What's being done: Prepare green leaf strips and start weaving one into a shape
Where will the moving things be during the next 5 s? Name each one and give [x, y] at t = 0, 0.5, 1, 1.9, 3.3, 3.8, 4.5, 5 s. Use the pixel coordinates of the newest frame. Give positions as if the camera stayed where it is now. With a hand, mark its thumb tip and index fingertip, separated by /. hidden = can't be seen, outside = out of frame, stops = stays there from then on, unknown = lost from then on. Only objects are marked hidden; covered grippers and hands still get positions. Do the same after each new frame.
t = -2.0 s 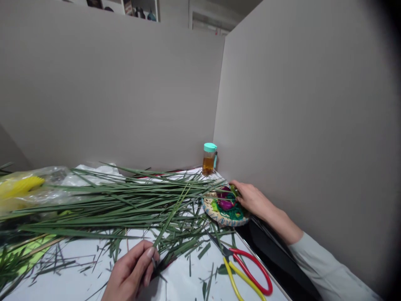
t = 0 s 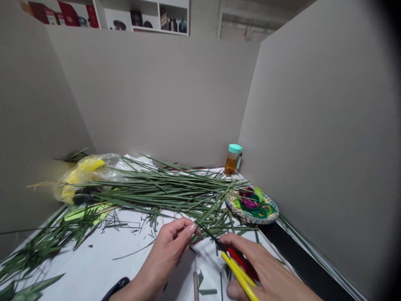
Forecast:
red and yellow scissors: [229, 258] [228, 254] [238, 242] outside outside outside [235, 290] [230, 292]
green leaf strip: [199, 222] [189, 232] [177, 245] [132, 283] [150, 287] [148, 273] [194, 269] outside
left hand: [199, 224]/[198, 238] [203, 229]/[202, 245] [187, 208]/[189, 220] [142, 185]/[150, 200] [163, 204]/[159, 217] [158, 198]/[154, 211] [195, 248]/[194, 282] outside
right hand: [230, 290]/[218, 246] [222, 260]/[217, 251] [216, 238]/[223, 239] outside outside outside [221, 265]/[212, 256] outside

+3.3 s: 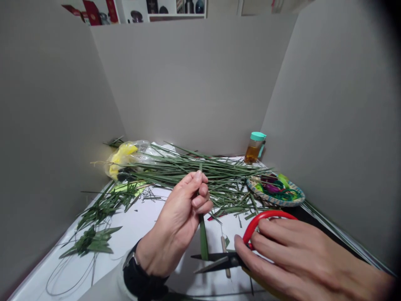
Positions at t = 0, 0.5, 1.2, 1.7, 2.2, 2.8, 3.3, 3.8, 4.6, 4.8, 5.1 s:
red and yellow scissors: [243, 255] [243, 256] [260, 241] [260, 238] stops
green leaf strip: [202, 226] [199, 217] [236, 217] [235, 239] [214, 233] [213, 232] [203, 248] [195, 238] [192, 231] [183, 226] [185, 235]
green leaf strip: hidden hidden hidden hidden hidden hidden hidden hidden [198, 239] [195, 250] [201, 238]
left hand: [203, 173]/[203, 181] [199, 169]/[199, 177] [236, 203]/[236, 225] [238, 239]/[243, 264] [204, 239]/[199, 263] [202, 236]/[197, 261] [207, 247]/[205, 262] [204, 240]/[201, 249] [196, 235]/[193, 245] [185, 226]/[185, 239] [198, 238]/[199, 248]
right hand: [256, 257]/[235, 247] [257, 260]/[235, 260] [252, 225]/[243, 220] [239, 233]/[241, 248] [232, 208]/[234, 219] [237, 204]/[238, 212] [217, 216]/[220, 226] [195, 234]/[199, 243] [196, 233]/[200, 245] [200, 226]/[202, 238] [203, 231]/[199, 238]

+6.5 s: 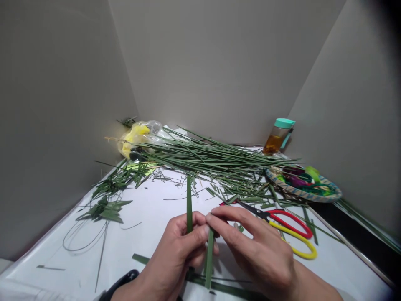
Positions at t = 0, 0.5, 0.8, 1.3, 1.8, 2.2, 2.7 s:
green leaf strip: [189, 212] [193, 212] [194, 213] [195, 213] [190, 213] [195, 216] [196, 218]
green leaf strip: [210, 253] [210, 248] [210, 250] [209, 247] [208, 225] [211, 226] [217, 229]
left hand: [215, 224]/[210, 232] [217, 224]/[214, 234] [215, 227]/[212, 235] [213, 221]/[215, 235] [214, 220]/[207, 227] [218, 226]/[215, 242] [223, 224]/[225, 241]
right hand: [231, 232]/[207, 219] [229, 228]/[210, 216] [229, 231]/[211, 220] [232, 236]/[213, 220] [220, 204]/[213, 203] [214, 212]/[208, 216] [219, 207]/[217, 215]

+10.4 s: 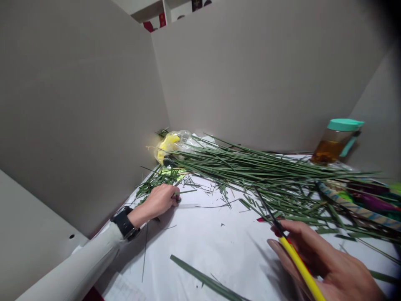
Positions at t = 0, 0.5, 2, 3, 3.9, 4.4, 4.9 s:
red and yellow scissors: [292, 238] [289, 231] [292, 262] [294, 240] [300, 238] [298, 245] [306, 242]
green leaf strip: [184, 188] [171, 173] [262, 283] [269, 263] [273, 274] [275, 246] [285, 258]
left hand: [182, 201]/[177, 201] [188, 190]/[188, 194] [295, 258]/[285, 262] [273, 247]/[280, 241] [277, 250]/[290, 268] [283, 251]/[279, 266] [300, 265]/[294, 297]

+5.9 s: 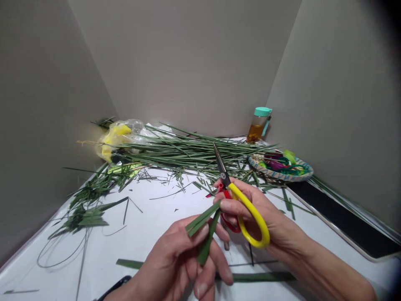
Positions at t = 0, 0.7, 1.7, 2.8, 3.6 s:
red and yellow scissors: [233, 194] [232, 205] [220, 221] [225, 215] [221, 222]
green leaf strip: [207, 220] [208, 243] [208, 259] [197, 259] [201, 261]
left hand: [209, 226]/[227, 239] [216, 234]/[222, 259] [210, 222]/[217, 239] [210, 222]/[214, 234] [207, 226]/[212, 240]
right hand: [219, 203]/[220, 191] [220, 225]/[216, 198] [208, 232]/[210, 203] [205, 224]/[204, 207] [205, 225]/[206, 212]

